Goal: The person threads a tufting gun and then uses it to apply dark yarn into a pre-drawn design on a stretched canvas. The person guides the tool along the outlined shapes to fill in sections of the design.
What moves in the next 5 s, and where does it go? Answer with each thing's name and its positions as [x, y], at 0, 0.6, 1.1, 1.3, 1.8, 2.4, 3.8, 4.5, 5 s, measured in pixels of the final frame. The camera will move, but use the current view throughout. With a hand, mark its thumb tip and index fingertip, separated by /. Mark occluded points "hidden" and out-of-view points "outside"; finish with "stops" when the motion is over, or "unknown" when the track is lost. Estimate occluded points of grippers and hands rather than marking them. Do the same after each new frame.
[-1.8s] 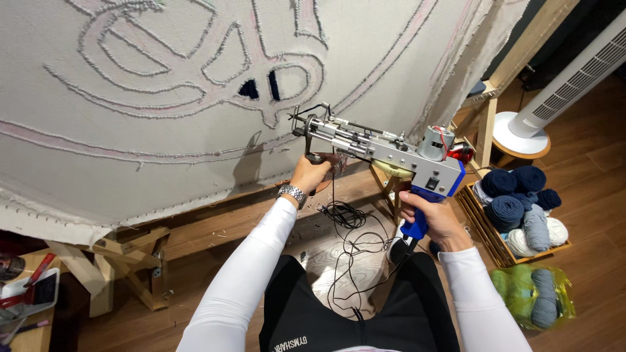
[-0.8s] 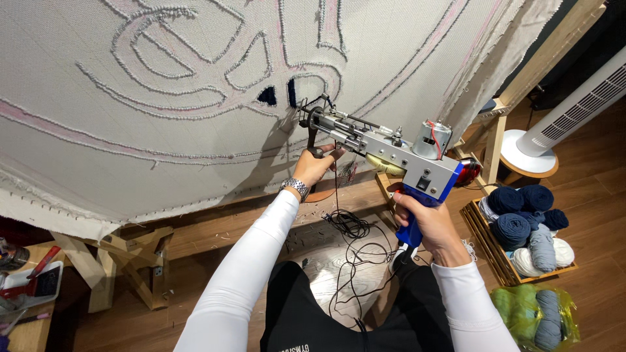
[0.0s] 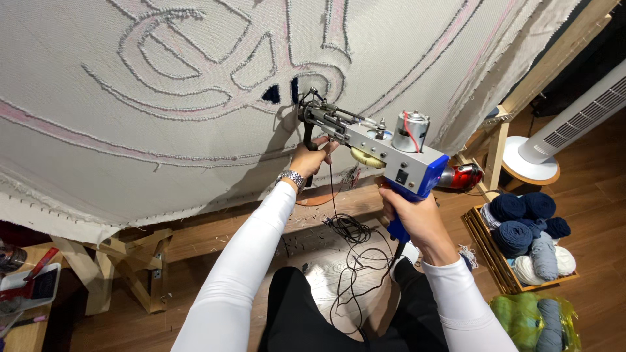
silver and blue tufting gun: [385, 156] [379, 148] [381, 146] [381, 144] [385, 137] [390, 128] [428, 166] [404, 163] [400, 160]
left hand: [336, 145]/[329, 139] [331, 137]/[320, 131] [329, 132]/[321, 122] [330, 130]/[321, 122] [333, 123]/[322, 115] [333, 115]/[322, 108] [366, 167]/[361, 167] [351, 175]/[349, 171] [350, 169]/[347, 166]
right hand: [378, 191]/[383, 199] [375, 184]/[376, 190] [375, 185]/[374, 181] [375, 181]/[373, 180] [378, 175]/[378, 176] [381, 172]/[382, 172] [421, 206]/[428, 219] [403, 204]/[412, 210] [398, 201]/[405, 206]

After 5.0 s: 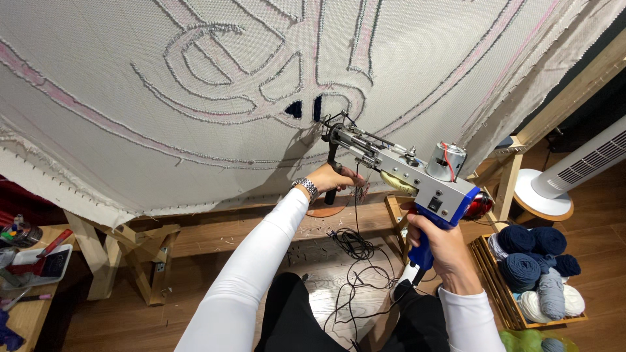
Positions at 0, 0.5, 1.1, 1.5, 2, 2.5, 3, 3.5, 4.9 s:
silver and blue tufting gun: [412, 178] [392, 167] [393, 160] [398, 156] [398, 148] [407, 152] [435, 172] [428, 181] [392, 163]
left hand: [362, 183]/[359, 180] [355, 158]/[345, 151] [352, 149]/[343, 138] [354, 145]/[342, 134] [353, 137]/[342, 126] [358, 140]/[347, 126] [379, 151]/[378, 149] [374, 171]/[372, 172] [354, 152]/[350, 153]
right hand: [406, 217]/[413, 223] [386, 202]/[387, 204] [387, 197]/[385, 194] [390, 195]/[389, 192] [392, 189]/[390, 184] [401, 195]/[403, 195] [427, 213]/[437, 220] [424, 222]/[433, 230] [390, 197]/[391, 200]

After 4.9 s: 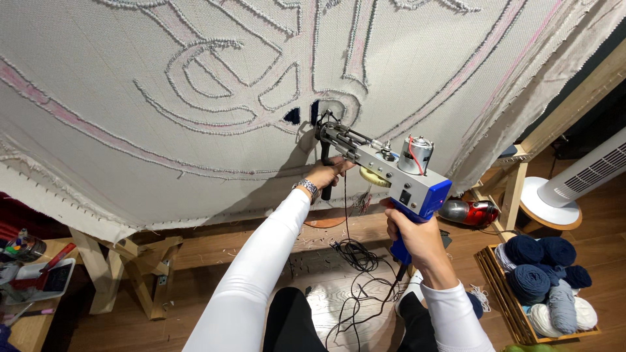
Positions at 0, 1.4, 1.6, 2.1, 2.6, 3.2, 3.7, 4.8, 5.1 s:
silver and blue tufting gun: [389, 176] [400, 161] [403, 161] [433, 187] [427, 195] [410, 193] [397, 180] [402, 196] [405, 197]
left hand: [352, 164]/[348, 165] [352, 147]/[343, 136] [355, 144]/[348, 138] [371, 163]/[369, 165] [372, 178]/[370, 181] [363, 180]/[361, 180] [353, 170]/[345, 164] [354, 180]/[344, 171] [358, 180]/[347, 171]
right hand: [387, 211]/[388, 214] [396, 201]/[396, 204] [398, 201]/[400, 205] [426, 229]/[431, 234] [422, 240]/[432, 236] [405, 233]/[413, 237] [391, 219]/[393, 217] [398, 238]/[399, 236] [402, 240]/[405, 241]

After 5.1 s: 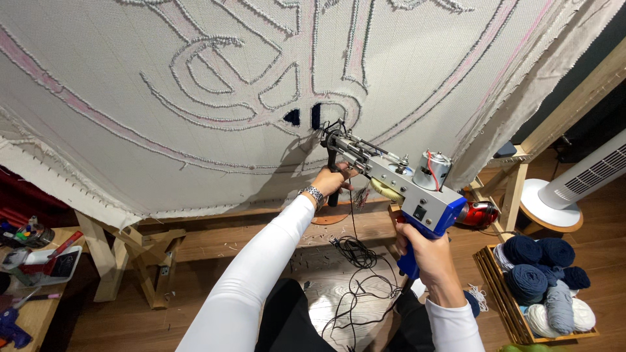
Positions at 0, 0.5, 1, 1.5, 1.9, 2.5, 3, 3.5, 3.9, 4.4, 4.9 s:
silver and blue tufting gun: [401, 189] [392, 178] [388, 169] [392, 165] [393, 158] [398, 155] [414, 173] [429, 185] [411, 187] [408, 185] [397, 173]
left hand: [357, 173]/[347, 165] [351, 166]/[345, 160] [347, 157]/[341, 151] [347, 149]/[342, 141] [351, 140]/[345, 135] [345, 139]/[347, 128] [359, 158]/[361, 148] [375, 170]/[372, 166] [363, 174]/[357, 173] [361, 172]/[364, 174] [355, 161]/[356, 160]
right hand: [395, 229]/[398, 229] [384, 218]/[382, 212] [381, 204]/[378, 197] [382, 200]/[380, 193] [386, 194]/[384, 188] [388, 191]/[388, 189] [407, 212]/[410, 214] [420, 224]/[427, 229] [406, 227]/[406, 227] [403, 222]/[412, 227] [391, 210]/[392, 211]

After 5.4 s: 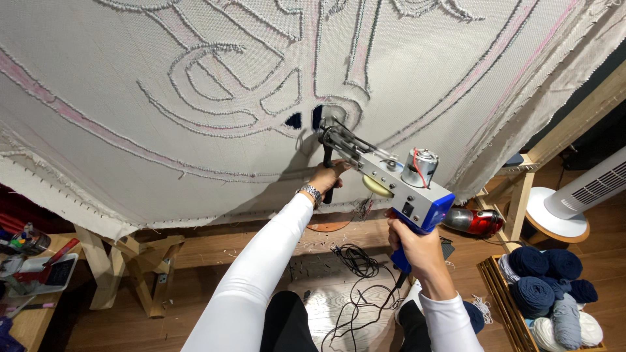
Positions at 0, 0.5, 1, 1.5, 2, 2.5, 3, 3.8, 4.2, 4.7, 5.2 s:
silver and blue tufting gun: [392, 186] [398, 179] [399, 171] [406, 178] [428, 198] [435, 202] [445, 210] [430, 208] [419, 204] [415, 200] [399, 183]
left hand: [354, 164]/[349, 161] [353, 157]/[345, 153] [352, 148]/[347, 144] [358, 157]/[352, 147] [376, 173]/[373, 174] [381, 180]/[372, 166] [383, 187]/[389, 189] [363, 203]/[371, 202] [365, 202]/[372, 202] [367, 198]/[368, 197] [358, 170]/[353, 166]
right hand: [389, 220]/[387, 225] [394, 218]/[392, 216] [396, 210]/[396, 214] [400, 222]/[398, 214] [423, 243]/[432, 247] [432, 247]/[440, 250] [439, 251]/[449, 258] [428, 253]/[435, 249] [416, 247]/[424, 251] [410, 240]/[410, 237] [391, 221]/[393, 220]

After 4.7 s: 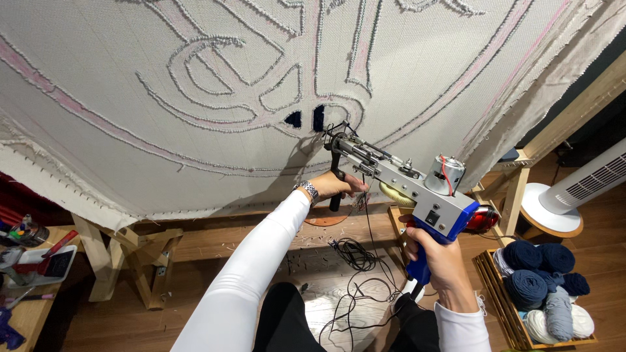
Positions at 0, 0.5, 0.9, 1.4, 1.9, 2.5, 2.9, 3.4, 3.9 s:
silver and blue tufting gun: [411, 192] [395, 175] [398, 170] [400, 164] [403, 157] [425, 180] [440, 193] [427, 197] [417, 193]
left hand: [364, 190]/[365, 190] [355, 163]/[351, 159] [354, 157]/[345, 150] [354, 150]/[353, 144] [354, 143]/[352, 135] [367, 165]/[366, 155] [384, 179]/[388, 179] [371, 193]/[376, 195] [370, 188]/[373, 189]
right hand: [406, 230]/[406, 227] [387, 211]/[389, 210] [391, 209]/[388, 202] [393, 203]/[391, 197] [396, 201]/[394, 194] [417, 223]/[423, 224] [433, 235]/[446, 244] [423, 242]/[434, 244] [414, 234]/[425, 234]

